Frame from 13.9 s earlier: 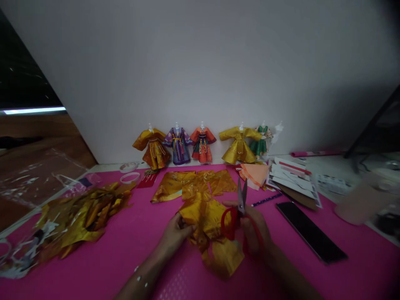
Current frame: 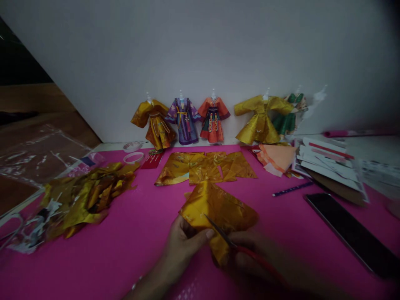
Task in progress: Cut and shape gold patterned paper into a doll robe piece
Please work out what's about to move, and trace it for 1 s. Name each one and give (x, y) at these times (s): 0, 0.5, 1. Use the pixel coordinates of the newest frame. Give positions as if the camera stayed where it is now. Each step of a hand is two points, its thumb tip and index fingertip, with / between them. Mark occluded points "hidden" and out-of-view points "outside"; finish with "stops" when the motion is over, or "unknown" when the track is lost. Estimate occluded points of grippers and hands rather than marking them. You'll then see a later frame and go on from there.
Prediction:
left hand: (217, 229)/(208, 210) (216, 228)/(208, 210) (209, 219)/(205, 207)

